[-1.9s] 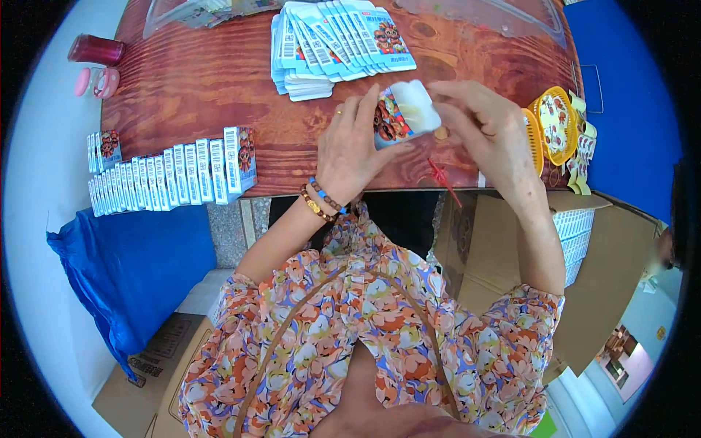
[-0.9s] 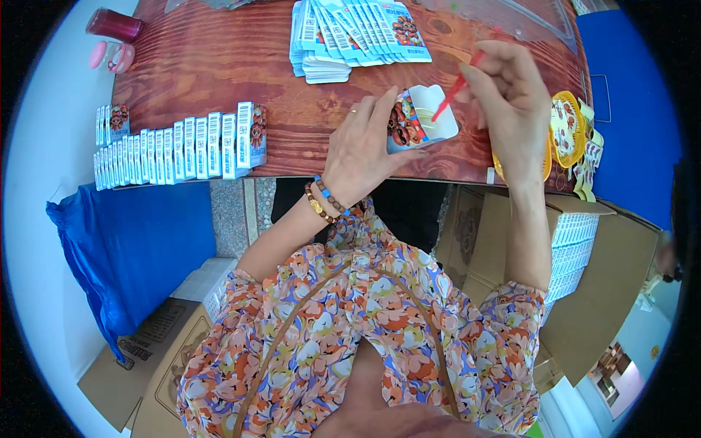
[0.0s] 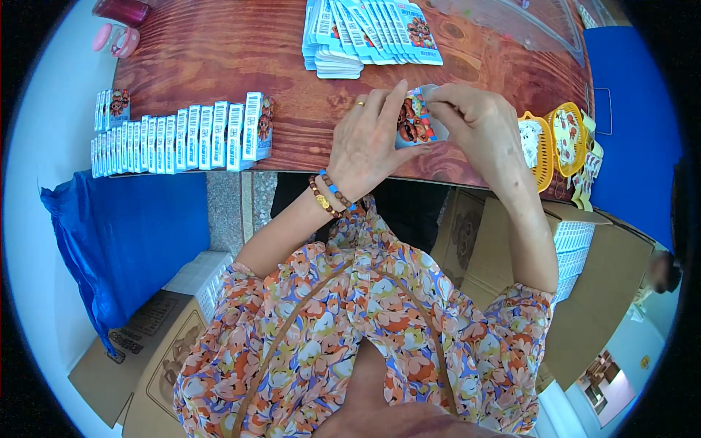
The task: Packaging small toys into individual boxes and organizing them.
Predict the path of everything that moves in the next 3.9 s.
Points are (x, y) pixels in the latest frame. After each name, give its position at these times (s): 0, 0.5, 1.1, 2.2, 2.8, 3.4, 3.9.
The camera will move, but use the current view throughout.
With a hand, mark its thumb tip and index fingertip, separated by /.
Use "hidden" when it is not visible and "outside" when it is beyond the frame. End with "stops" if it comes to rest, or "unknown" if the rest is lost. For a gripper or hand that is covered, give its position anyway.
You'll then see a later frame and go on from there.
blue cartoon toy box: (418, 117) (414, 105) (413, 93) (404, 146) (400, 148) (396, 155) (206, 50)
left hand: (421, 148)/(404, 83) (423, 143)/(394, 75) (426, 123)/(391, 62) (395, 148)/(388, 103) (396, 155)/(396, 99) (387, 156)/(389, 119) (217, 60)/(183, 24)
right hand: (438, 104)/(438, 95) (469, 104)/(464, 86) (433, 115)/(441, 91) (433, 122)/(418, 104) (430, 130)/(417, 112) (428, 149)/(416, 129) (420, 139)/(411, 120)

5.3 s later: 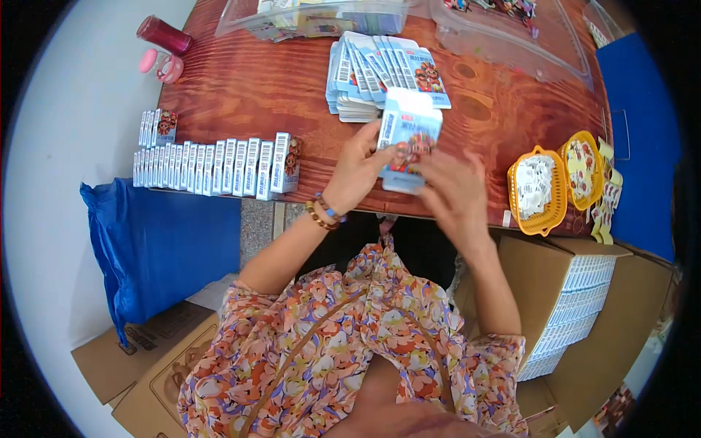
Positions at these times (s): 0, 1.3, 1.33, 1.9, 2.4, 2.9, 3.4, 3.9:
blue cartoon toy box: (409, 142) (418, 167) (415, 167) (410, 152) (401, 179) (406, 189) (408, 193) (409, 196)
left hand: (398, 150)/(399, 124) (406, 174)/(401, 131) (408, 176)/(399, 128) (409, 175)/(391, 122) (398, 182)/(395, 140) (404, 196)/(399, 150) (406, 199)/(398, 139) (410, 201)/(409, 138)
right hand: (432, 182)/(429, 159) (453, 139)/(446, 127) (446, 141)/(441, 133) (428, 160)/(439, 134) (432, 160)/(426, 151) (439, 155)/(429, 145) (435, 167)/(424, 155) (439, 184)/(428, 160)

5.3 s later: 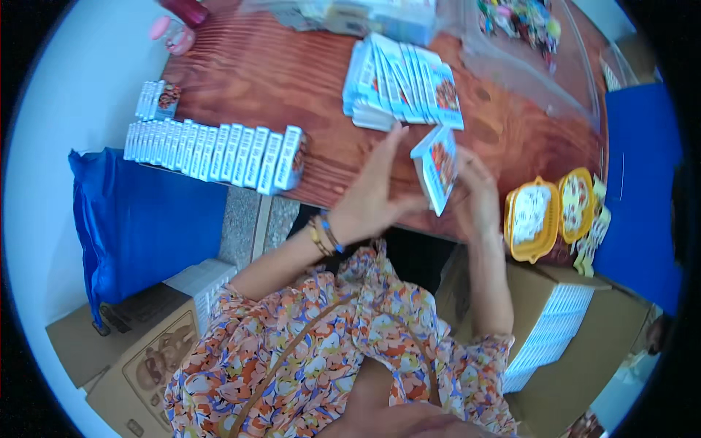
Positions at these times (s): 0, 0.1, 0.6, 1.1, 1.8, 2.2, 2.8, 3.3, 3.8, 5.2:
blue cartoon toy box: (437, 168) (410, 175) (387, 147) (390, 146) (409, 132) (427, 140) (439, 192) (429, 198) (429, 195) (448, 155)
cartoon card packet: hidden hidden hidden (415, 4) (443, 122) (435, 133) hidden hidden hidden hidden
left hand: (416, 180)/(396, 121) (430, 203)/(398, 125) (407, 181)/(378, 116) (406, 180)/(378, 119) (421, 160)/(393, 100) (424, 170)/(406, 107) (427, 219)/(431, 152) (420, 228)/(423, 159) (424, 224)/(422, 158) (446, 188)/(436, 126)
right hand: (456, 160)/(447, 146) (431, 167)/(418, 153) outside (423, 0)/outside (479, 124)/(482, 100) (462, 152)/(460, 123) (524, 42)/(521, 38) (488, 34)/(491, 33) (533, 50)/(533, 54) (541, 126)/(540, 124)

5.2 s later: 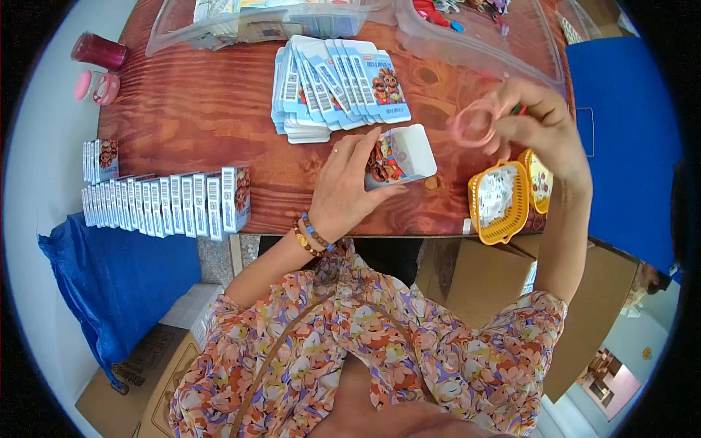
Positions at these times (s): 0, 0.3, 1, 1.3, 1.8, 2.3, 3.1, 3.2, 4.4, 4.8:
blue cartoon toy box: (396, 157) (406, 181) (405, 178) (407, 179) (410, 179) (400, 172) (430, 200) (431, 202) (449, 202) (440, 195)
pink plastic ring toy: (474, 124) (424, 178) (437, 189) (436, 191) hidden hidden hidden hidden hidden hidden
small red and green toy: (518, 111) (466, 173) hidden hidden hidden hidden hidden hidden hidden hidden
small white packet: hidden hidden hidden hidden hidden hidden (499, 194) (498, 192) (471, 200) (448, 190)
left hand: (400, 191)/(379, 128) (403, 209)/(391, 145) (399, 207)/(387, 150) (402, 206)/(391, 150) (404, 207)/(391, 149) (408, 210)/(382, 149) (422, 229)/(421, 170) (422, 230)/(424, 172) (437, 226)/(441, 177) (434, 219)/(434, 170)
right hand: (497, 120)/(496, 120) (449, 185)/(449, 182) (455, 189)/(452, 183) (458, 185)/(454, 186) (442, 178)/(433, 164) (507, 177)/(501, 165) (504, 198)/(503, 194) (505, 197)/(502, 192) (475, 198)/(480, 184) (466, 205)/(464, 192)

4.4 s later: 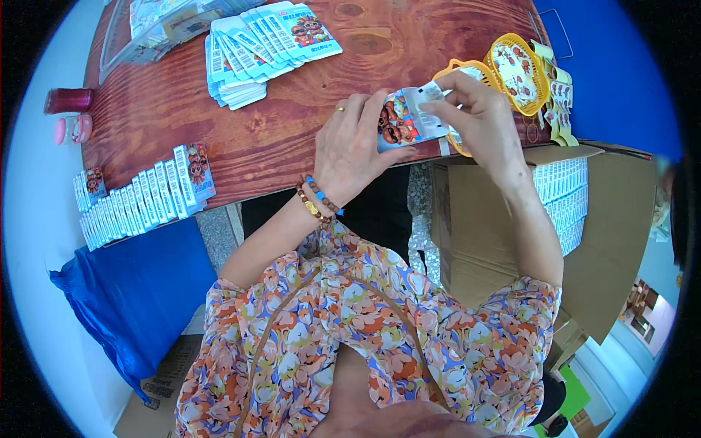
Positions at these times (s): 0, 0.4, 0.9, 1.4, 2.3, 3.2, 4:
blue cartoon toy box: (407, 118) (396, 112) (382, 117) (375, 106) (339, 93) (324, 149) (331, 165)
small white packet: (428, 107) (399, 103) hidden hidden hidden hidden hidden
small printed sticker: hidden hidden (512, 69) (483, 56) hidden hidden hidden
left hand: (405, 150)/(385, 93) (399, 144)/(375, 88) (388, 150)/(356, 94) (382, 136)/(351, 84) (360, 119)/(315, 69) (324, 153)/(321, 122) (334, 163)/(313, 119)
right hand: (431, 103)/(432, 87) (423, 114)/(418, 102) (503, 76)/(509, 73) (492, 71)/(488, 81) (352, 120)/(357, 91) (356, 134)/(353, 117) (364, 135)/(345, 126)

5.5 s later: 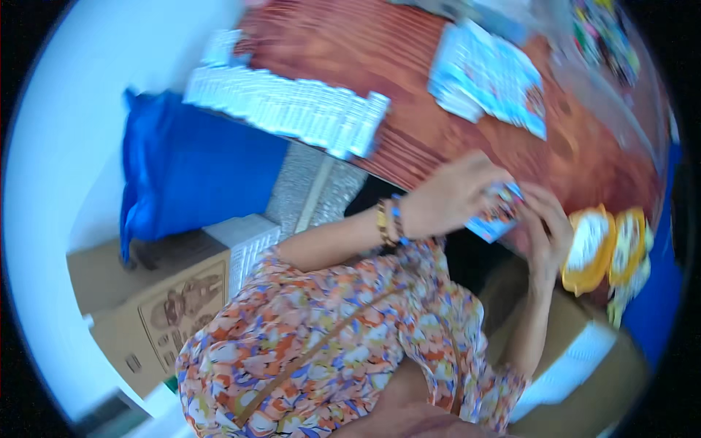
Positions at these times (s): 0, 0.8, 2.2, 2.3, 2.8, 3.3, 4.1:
blue cartoon toy box: (496, 210) (243, 47) (261, 45) stops
blue cartoon toy box: (532, 107) (532, 101) (514, 161) (511, 159) (503, 160) (496, 184) (490, 196)
left hand: (494, 204)/(507, 180) (240, 40)/(236, 27) (491, 191)/(500, 119) (489, 186)/(497, 116) (497, 180)/(491, 131) (478, 188)/(485, 137) (476, 200)/(489, 152)
right hand: (524, 213)/(522, 195) (527, 142)/(530, 108) (531, 151)/(527, 144) (528, 147)/(523, 139) (511, 171)/(524, 151) (518, 176)/(518, 160) (521, 166)/(513, 158)

